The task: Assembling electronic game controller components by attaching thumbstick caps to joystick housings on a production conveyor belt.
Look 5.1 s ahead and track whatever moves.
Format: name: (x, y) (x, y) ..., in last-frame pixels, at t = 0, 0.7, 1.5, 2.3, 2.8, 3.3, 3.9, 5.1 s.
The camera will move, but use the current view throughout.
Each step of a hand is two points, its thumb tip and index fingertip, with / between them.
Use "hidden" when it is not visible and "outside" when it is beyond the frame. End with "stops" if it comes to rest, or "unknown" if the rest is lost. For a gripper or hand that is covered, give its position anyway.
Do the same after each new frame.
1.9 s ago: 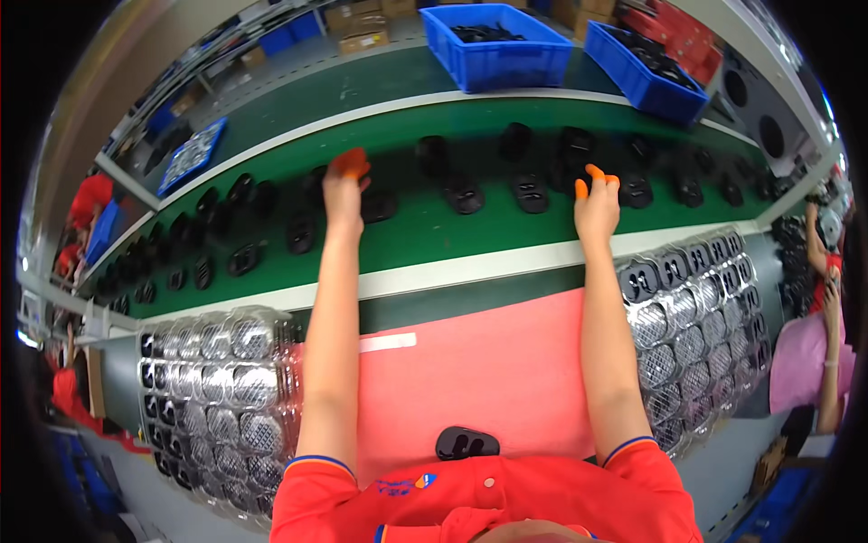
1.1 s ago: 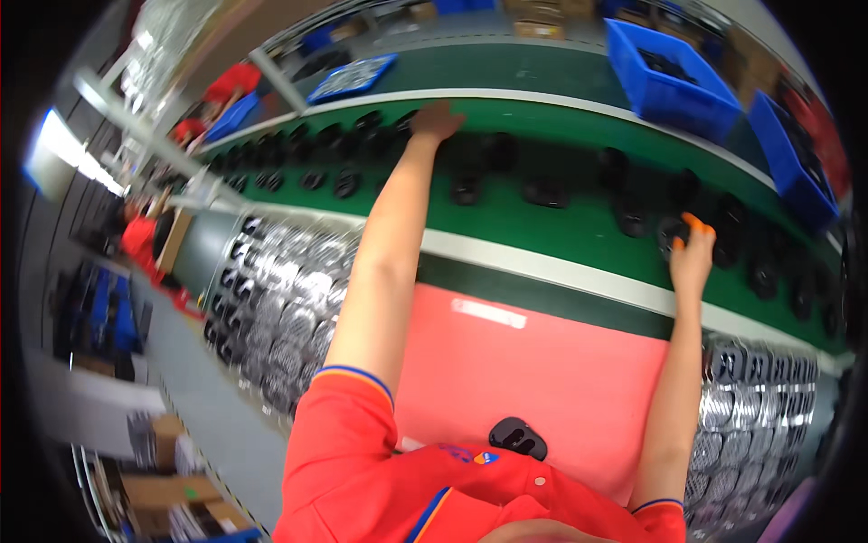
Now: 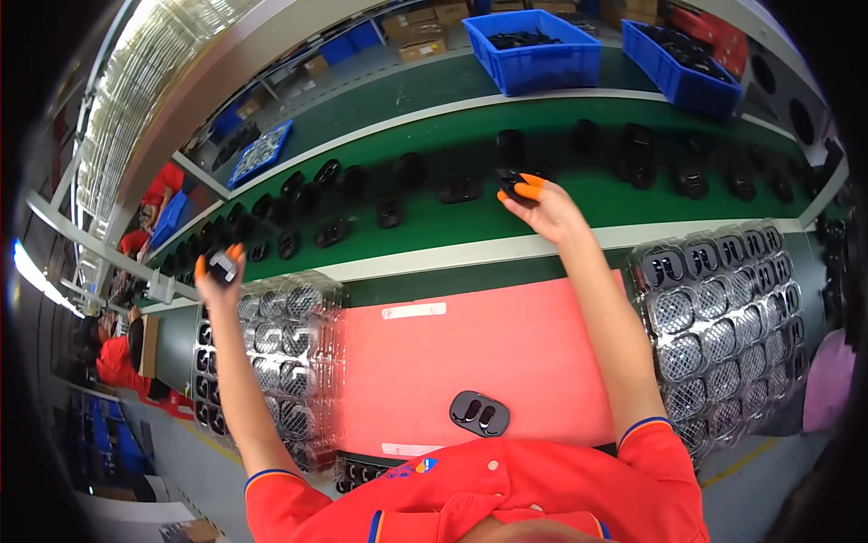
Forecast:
black oval two-slot insert: (517, 187) (527, 169) (536, 175) (641, 195) stops
black oval case shell: (221, 267) (564, 149) (545, 169) (682, 161) stops
black oval two-slot insert: hidden hidden (571, 179) (631, 118) (706, 226) (719, 303) hidden (712, 294)
black oval two-slot insert: hidden hidden hidden (519, 157) (580, 188) (677, 311) hidden (673, 309)
left hand: (199, 257)/(224, 245) (495, 181)/(479, 162) (469, 163)/(478, 159) (528, 187)/(530, 149) (594, 196)/(578, 169) (668, 284)/(664, 273) (334, 176)/(341, 158) (186, 302)/(193, 294)
right hand: (522, 184)/(515, 176) (503, 187)/(509, 167) (556, 198)/(567, 180) (647, 146)/(640, 128) (707, 200)/(690, 183) (718, 292)/(706, 276) (562, 188)/(551, 177) (507, 219)/(516, 195)

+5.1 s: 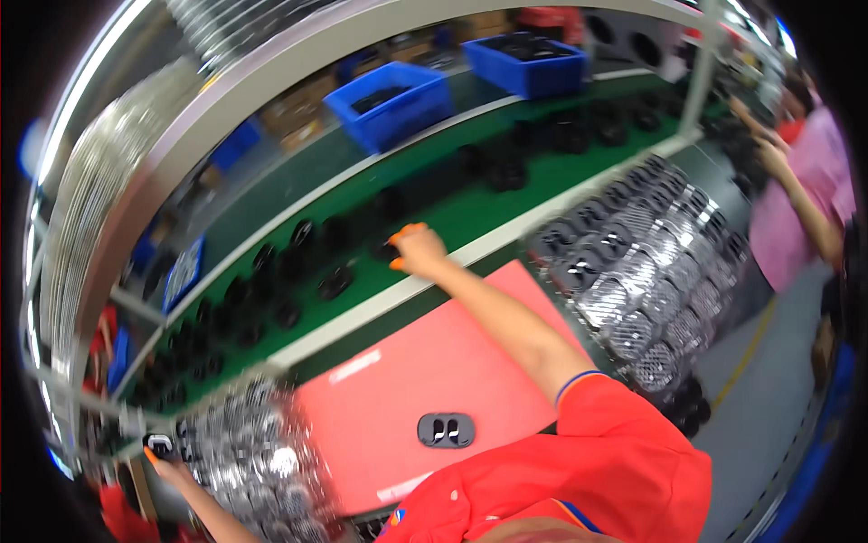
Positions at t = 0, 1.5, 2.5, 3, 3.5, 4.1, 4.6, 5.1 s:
black oval case shell: (160, 445) (395, 213) (465, 181) stops
black oval two-slot insert: (389, 247) (422, 208) (483, 179) stops
black oval case shell: hidden (340, 212) (337, 196) (358, 220) (381, 230) (401, 218) (408, 225) (407, 210)
black oval two-slot insert: hidden hidden (393, 241) (409, 228) (421, 204) (421, 199) (435, 203) (415, 214)
left hand: (167, 415)/(172, 407) (382, 226)/(381, 212) (346, 206)/(327, 195) (341, 224)/(351, 212) (367, 226)/(383, 216) (390, 220)/(393, 207) (400, 228)/(401, 215) (419, 228)/(398, 206)
right hand: (421, 258)/(423, 235) (426, 210)/(422, 201) (411, 263)/(404, 244) (410, 253)/(412, 229) (445, 200)/(437, 190) (453, 199)/(451, 184) (444, 206)/(447, 205) (421, 221)/(420, 205)

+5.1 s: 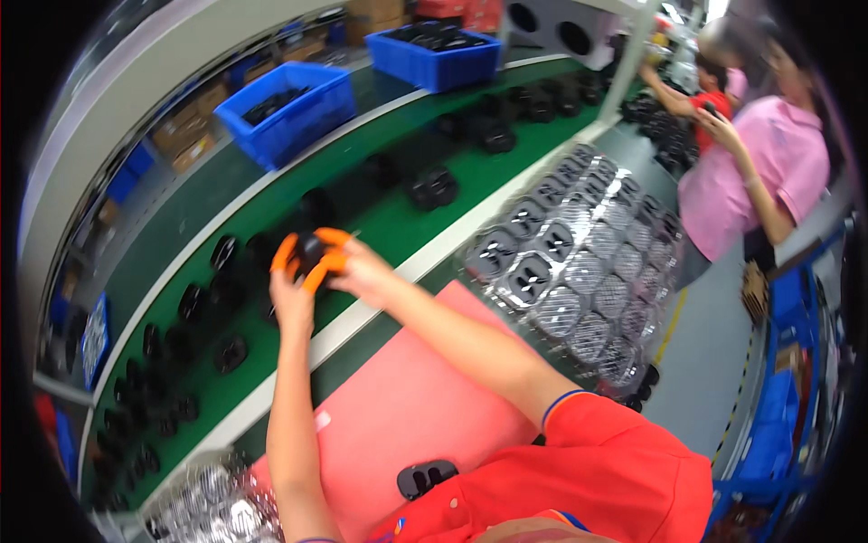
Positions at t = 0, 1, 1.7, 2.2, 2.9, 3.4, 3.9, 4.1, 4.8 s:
black oval case shell: (309, 251) (304, 255) (343, 234) (382, 207) stops
black oval two-slot insert: (323, 258) (303, 267) (365, 221) (400, 201) stops
black oval case shell: hidden (239, 234) (239, 234) (256, 211) (281, 275) (296, 270) (297, 256) (333, 235) (338, 221)
black oval two-slot insert: hidden hidden (317, 281) (317, 281) (326, 253) (322, 269) (329, 244) (361, 231) (355, 234)
black oval case shell: hidden (212, 276) (212, 276) (212, 276) (212, 276) (212, 276) (212, 276) (212, 276) (247, 271)
black oval two-slot insert: hidden (233, 343) (233, 343) (233, 343) (233, 343) (233, 343) (233, 343) (233, 343) (300, 283)
left hand: (321, 265)/(292, 239) (326, 268)/(295, 240) (281, 238)/(255, 218) (267, 228)/(241, 211) (283, 258)/(275, 246) (339, 264)/(305, 237) (292, 249)/(285, 226) (286, 226)/(263, 213) (259, 266)/(245, 259)
right hand: (322, 255)/(317, 233) (326, 259)/(317, 231) (379, 209)/(373, 193) (335, 253)/(330, 237) (341, 230)/(337, 212) (333, 238)/(323, 222) (352, 211)/(345, 203) (378, 202)/(375, 191) (327, 276)/(317, 242)

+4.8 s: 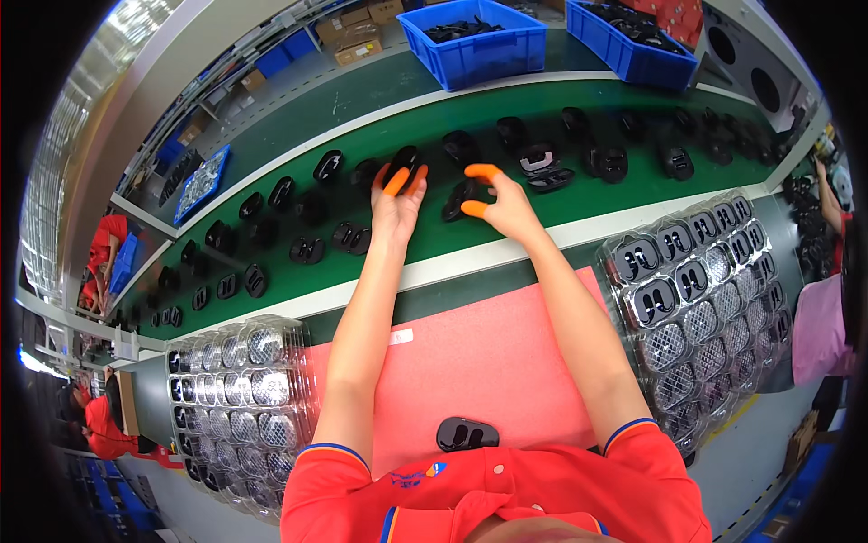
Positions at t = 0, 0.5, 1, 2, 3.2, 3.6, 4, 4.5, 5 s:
black oval case shell: (401, 168) (428, 190) (418, 196) (492, 173) stops
black oval two-slot insert: (461, 200) (430, 204) (419, 211) (514, 179) stops
black oval case shell: (328, 167) (328, 167) (328, 167) (358, 144) (431, 179) (437, 178) (467, 187) (475, 178) (475, 178)
black oval two-slot insert: (351, 239) (351, 239) (351, 239) (384, 222) (402, 208) (403, 201) (468, 185) (476, 180) (476, 180)
black oval case shell: (281, 193) (281, 193) (281, 193) (281, 193) (281, 193) (281, 193) (311, 169) (333, 153) (383, 183)
black oval two-slot insert: (308, 251) (308, 251) (308, 251) (308, 251) (308, 251) (308, 251) (308, 251) (380, 216) (427, 211)
left hand: (406, 171)/(392, 159) (463, 196)/(447, 164) (471, 206)/(453, 166) (369, 153)/(345, 135) (439, 192)/(412, 167) (430, 191)/(414, 167) (366, 160)/(353, 145) (345, 161)/(321, 146) (388, 185)/(383, 171)
right hand: (470, 206)/(472, 172) (475, 183)/(475, 156) (476, 188)/(477, 158) (412, 232)/(406, 204) (448, 185)/(449, 158) (456, 182)/(452, 156) (505, 164)/(501, 151) (412, 234)/(416, 211) (466, 197)/(461, 167)

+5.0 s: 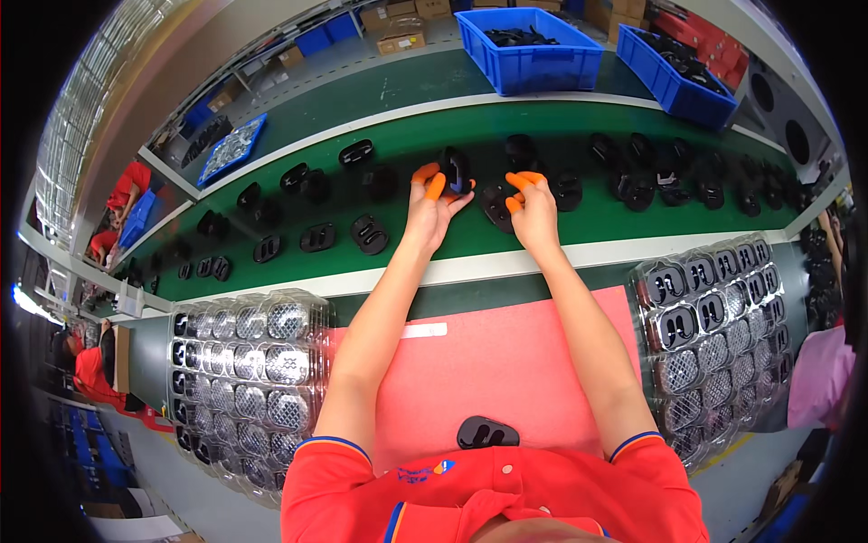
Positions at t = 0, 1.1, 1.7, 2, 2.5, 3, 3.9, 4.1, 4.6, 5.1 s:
black oval case shell: (454, 172) (473, 180) (537, 187) stops
black oval two-slot insert: (500, 206) (480, 192) (539, 195) (579, 200) stops
black oval case shell: (357, 153) (357, 153) (357, 153) (357, 153) (357, 153) (357, 153) (357, 153) (357, 153) (446, 135) (466, 181)
black oval two-slot insert: (369, 235) (369, 235) (369, 235) (369, 235) (369, 235) (369, 235) (369, 235) (369, 235) (499, 193) (505, 180)
left hand: (440, 177)/(434, 163) (488, 209)/(465, 164) (420, 179)/(417, 166) (413, 176)/(434, 161) (382, 172)/(423, 155) (305, 415)/(355, 442) (462, 171)/(472, 168) (427, 145)/(425, 136) (452, 148)/(436, 117) (460, 167)/(458, 159)
right hand: (512, 202)/(512, 171) (495, 191)/(495, 170) (529, 183)/(535, 166) (545, 165)/(542, 150) (640, 155)/(614, 131) (640, 337)/(610, 324) (511, 178)/(497, 175) (492, 170)/(491, 160) (500, 206)/(500, 180) (519, 179)/(516, 153)

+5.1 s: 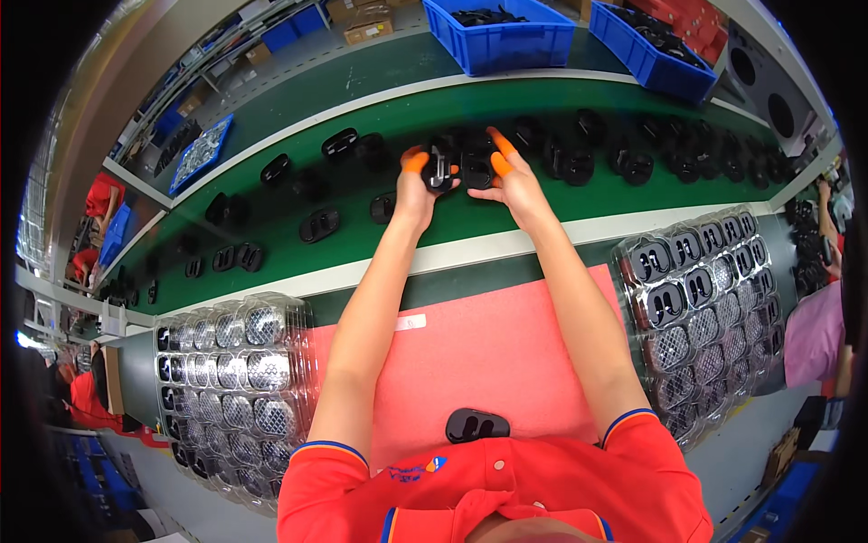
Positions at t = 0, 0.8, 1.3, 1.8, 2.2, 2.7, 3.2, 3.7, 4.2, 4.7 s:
black oval case shell: (438, 167) (467, 163) (520, 169) (520, 169) (520, 169) (520, 169) hidden hidden hidden hidden
black oval two-slot insert: (476, 163) (493, 167) (540, 173) stops
black oval case shell: (339, 143) (339, 143) (370, 129) (412, 162) (465, 159) (466, 167) (447, 167) (479, 162) stops
black oval two-slot insert: (385, 208) (385, 208) (416, 204) (462, 168) (449, 170) (464, 177) (473, 169) (495, 170) (518, 171) (518, 171)
black oval case shell: (275, 170) (275, 170) (275, 170) (275, 170) (275, 170) (275, 170) (275, 170) (275, 170) (342, 142) (411, 158)
black oval two-slot insert: (319, 224) (319, 224) (319, 224) (319, 224) (319, 224) (319, 224) (319, 224) (319, 224) (443, 208) (472, 195)
left hand: (432, 153)/(430, 145) (427, 142)/(415, 116) (370, 148)/(349, 113) (374, 156)/(398, 145) (441, 176)/(426, 150) (454, 185)/(434, 146) (439, 167)/(429, 137) (374, 136)/(357, 123) (330, 152)/(307, 139) (363, 158)/(375, 148)
right hand: (494, 161)/(489, 135) (513, 159)/(509, 138) (440, 199)/(428, 174) (469, 179)/(477, 160) (463, 168)/(463, 145) (467, 177)/(463, 147) (489, 164)/(486, 146) (490, 167)/(486, 148) (421, 232)/(427, 207) (429, 208)/(439, 175)

